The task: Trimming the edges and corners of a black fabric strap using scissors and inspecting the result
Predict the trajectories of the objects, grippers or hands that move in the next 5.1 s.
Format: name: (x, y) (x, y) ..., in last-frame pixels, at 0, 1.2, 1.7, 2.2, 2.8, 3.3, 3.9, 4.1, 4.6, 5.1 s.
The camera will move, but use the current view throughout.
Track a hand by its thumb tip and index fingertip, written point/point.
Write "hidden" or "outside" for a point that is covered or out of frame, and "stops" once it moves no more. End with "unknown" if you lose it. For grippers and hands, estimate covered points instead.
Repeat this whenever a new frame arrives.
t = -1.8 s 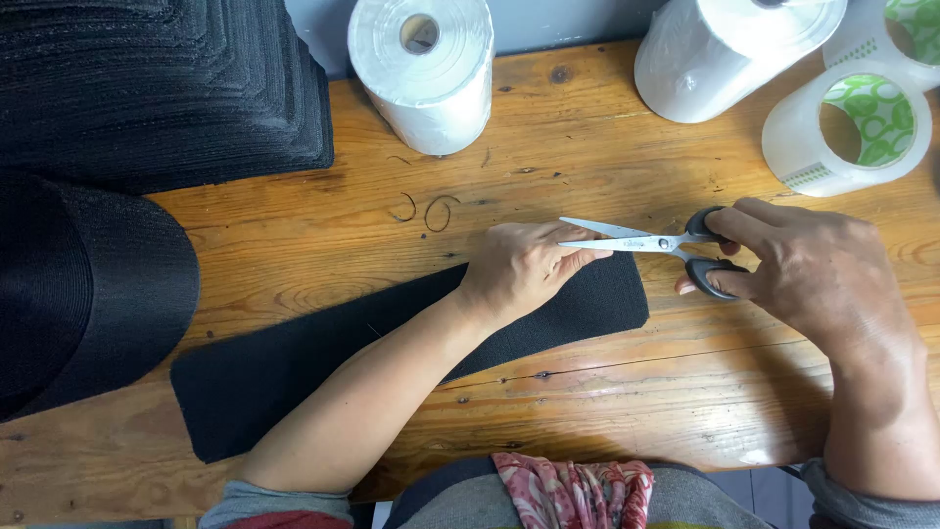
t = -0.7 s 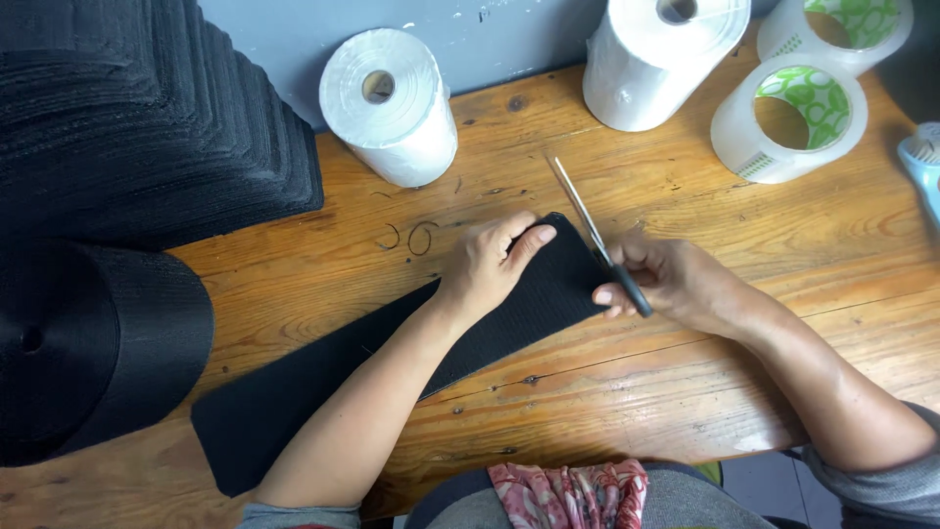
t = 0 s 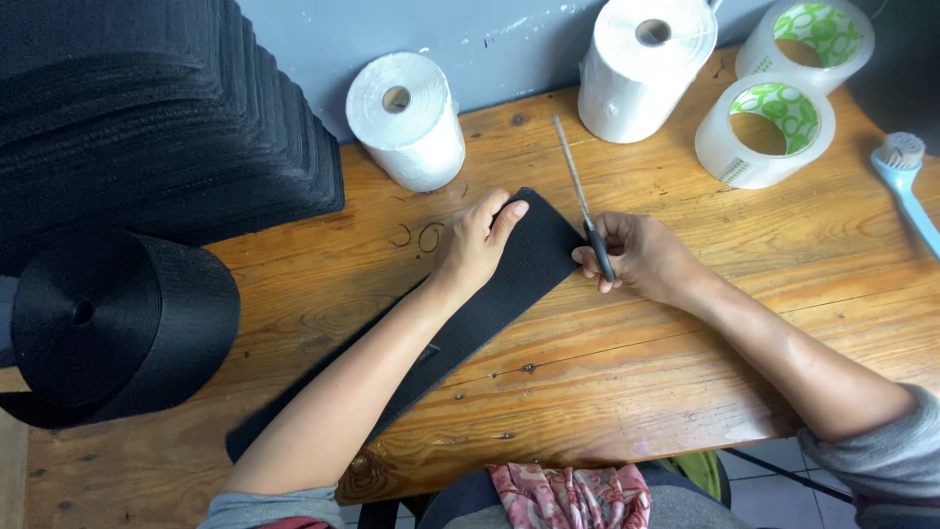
black fabric strap: (441, 341) (431, 351) (424, 350) stops
black-handled scissors: (587, 220) (569, 188) (578, 211) (557, 238) (571, 197) (577, 197) (579, 198) (580, 197) (579, 196) (572, 191)
left hand: (521, 205)/(507, 210) (492, 226)/(484, 226) (477, 227)/(477, 210) (469, 225)/(466, 204) (483, 223)/(470, 219) (486, 229)/(476, 218) (470, 218)/(482, 219) (464, 209)/(489, 213) (476, 209)/(462, 239) (476, 211)/(473, 228)
right hand: (576, 265)/(589, 260) (556, 233)/(566, 234) (579, 248)/(580, 260) (569, 267)/(558, 278) (557, 235)/(557, 244) (550, 242)/(561, 238) stops

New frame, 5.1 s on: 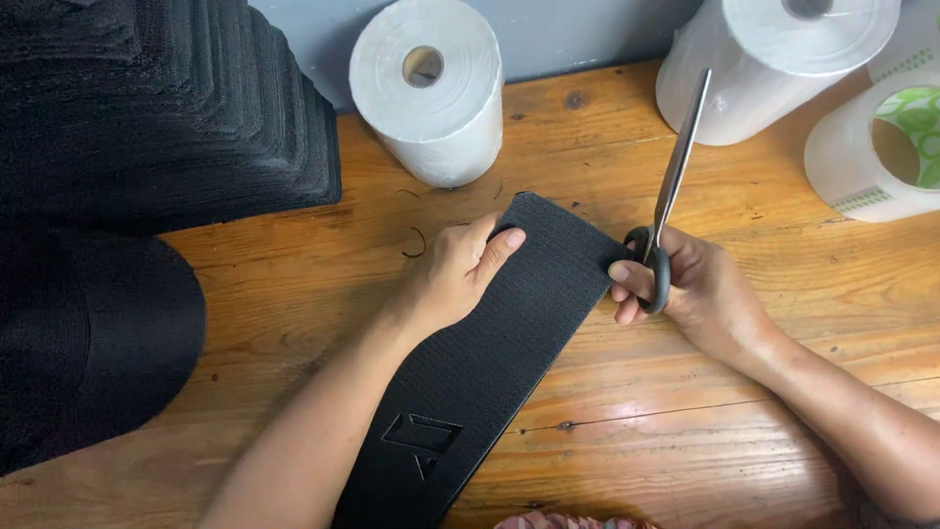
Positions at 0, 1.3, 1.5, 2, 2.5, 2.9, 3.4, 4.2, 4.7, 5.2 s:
black fabric strap: (436, 404) (440, 405) (438, 409) (442, 413) (441, 412) (470, 386) (542, 328) (589, 242) (502, 330) (547, 326)
black-handled scissors: (658, 223) (686, 211) (686, 213) (691, 198) (700, 208) (712, 245) stops
left hand: (518, 233)/(508, 249) (534, 246)/(519, 231) (536, 254)/(517, 240) (541, 256)/(516, 241) (529, 256)/(517, 230) (570, 207)/(536, 187) (704, 128)/(645, 95) outside (585, 22)/outside (656, 54)/(621, 37)
right hand: (613, 273)/(623, 274) (616, 263)/(623, 253) (619, 259)/(627, 247) (619, 256)/(630, 233) (744, 248)/(782, 206) (620, 395)/(596, 380) (575, 319)/(585, 347) (530, 386)/(516, 352) (509, 469)/(527, 483) (504, 424)/(520, 441)

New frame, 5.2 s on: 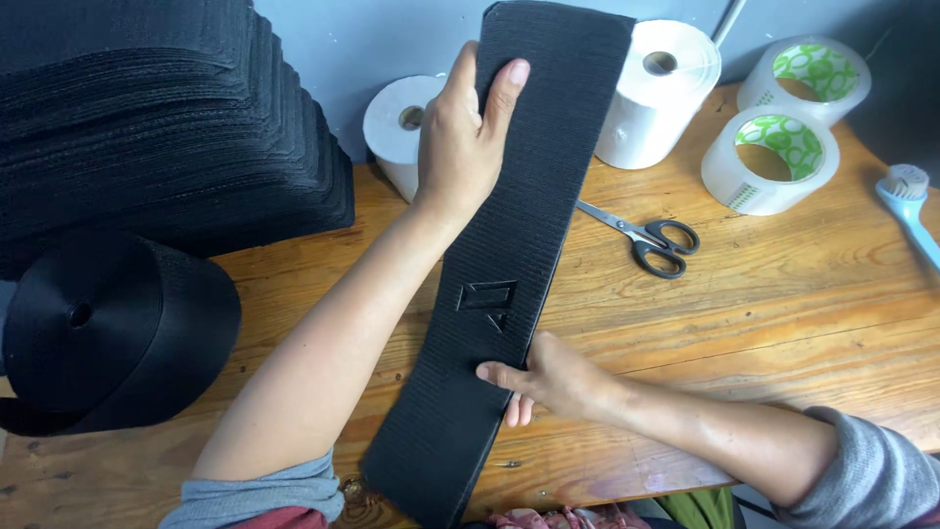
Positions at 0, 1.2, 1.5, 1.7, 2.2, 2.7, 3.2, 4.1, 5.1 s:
black fabric strap: (496, 264) (484, 349) (461, 316) (462, 336) (442, 389) (442, 386) (445, 377) (441, 376) (454, 392)
left hand: (516, 69)/(509, 70) (553, 188)/(549, 170) (536, 160)/(508, 138) (572, 202)/(551, 186) (499, 250)/(483, 253) (500, 238)/(483, 232) (495, 241)/(484, 229) (483, 241)/(479, 239) (473, 255)/(493, 256)
right hand: (479, 372)/(494, 392) (472, 433)/(473, 453) (483, 379)/(482, 398) (471, 399)/(484, 425) (518, 322)/(524, 350) (530, 285)/(538, 312) (531, 283)/(533, 315) (537, 275)/(539, 310) (563, 266)/(575, 303)

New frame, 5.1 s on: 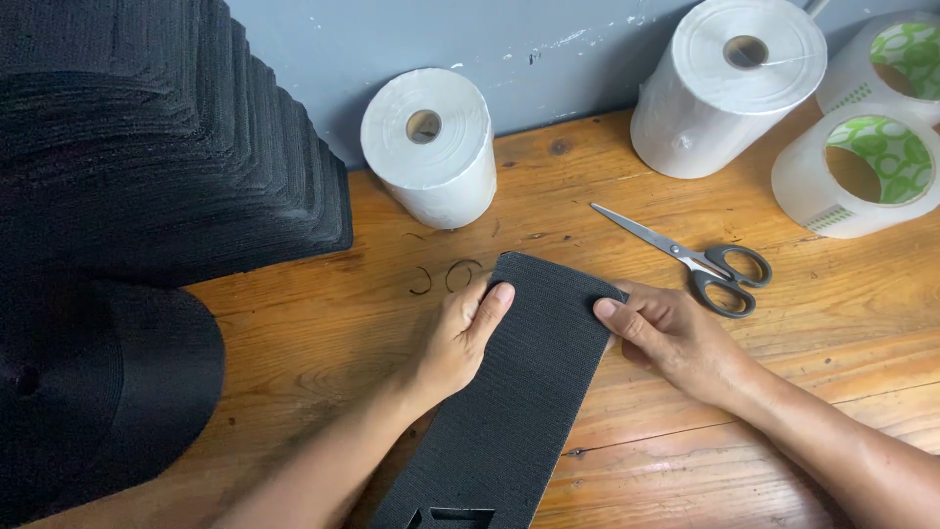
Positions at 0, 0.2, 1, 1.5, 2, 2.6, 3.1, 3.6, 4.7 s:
left hand: (499, 293)/(521, 288) (500, 292)/(522, 285) (506, 288)/(523, 295) (508, 287)/(522, 291) (511, 295)/(513, 299) (532, 311)/(525, 288) (531, 318)/(519, 295) (532, 316)/(522, 291) (493, 293)/(511, 287)
right hand: (609, 307)/(622, 350) (612, 310)/(623, 351) (591, 299)/(601, 350) (602, 303)/(606, 351) (610, 306)/(621, 354) (589, 297)/(592, 347) (599, 299)/(600, 350) (598, 308)/(606, 351) (606, 306)/(611, 352)

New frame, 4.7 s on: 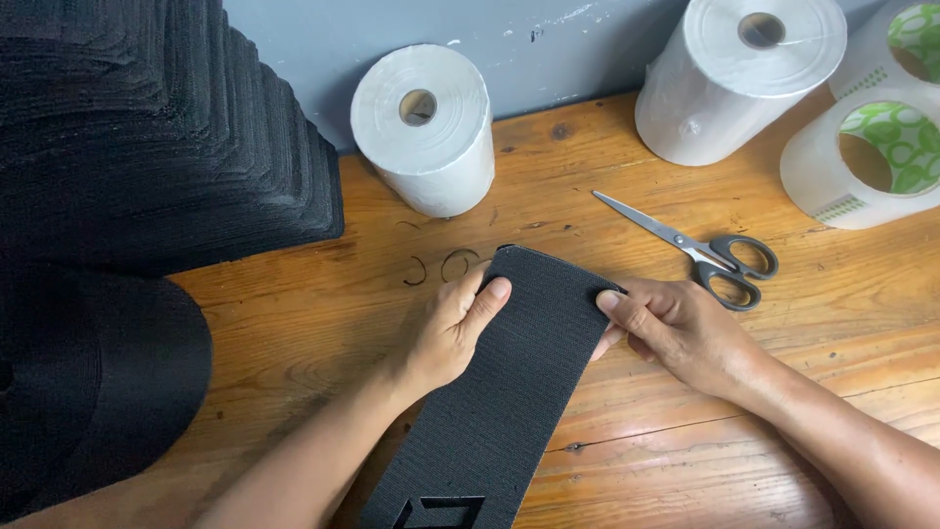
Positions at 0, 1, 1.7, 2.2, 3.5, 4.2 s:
black fabric strap: (467, 456) (463, 458) (458, 453) (453, 451) (456, 450) (447, 449)
black-handled scissors: (684, 242) (684, 242) (684, 242) (662, 249) (623, 246) (619, 263)
left hand: (491, 284)/(509, 277) (526, 297)/(517, 277) (521, 305)/(508, 260) (508, 296)/(504, 259) (518, 298)/(521, 265) (502, 290)/(511, 270)
right hand: (607, 298)/(612, 345) (601, 294)/(597, 336) (644, 270)/(640, 284) (719, 280)/(718, 246) (612, 285)/(647, 254) (653, 308)/(628, 296)

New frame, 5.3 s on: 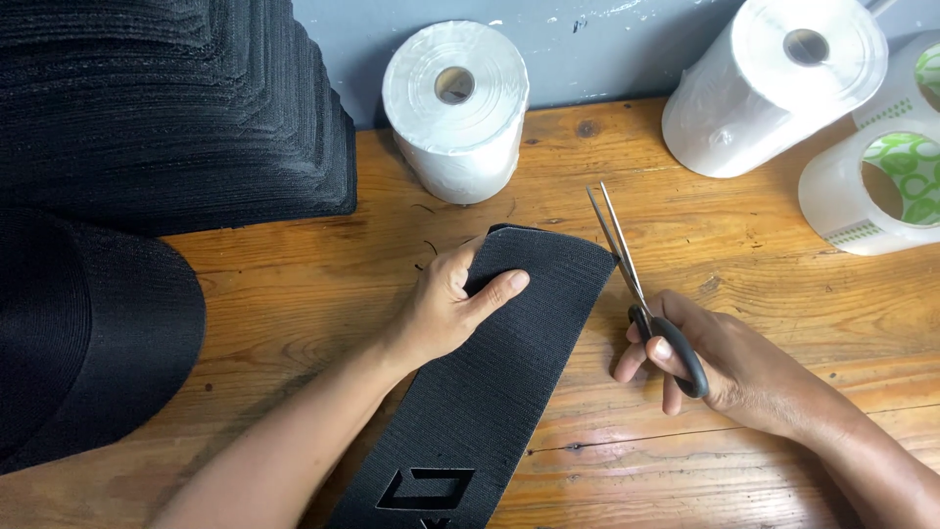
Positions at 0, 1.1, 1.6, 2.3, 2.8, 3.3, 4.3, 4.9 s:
right hand: (645, 341)/(636, 351) (642, 339)/(639, 355) (644, 342)/(639, 355) (647, 343)/(644, 354) (645, 344)/(643, 355) (643, 342)/(643, 353) (646, 346)/(650, 354) (660, 344)/(671, 357)

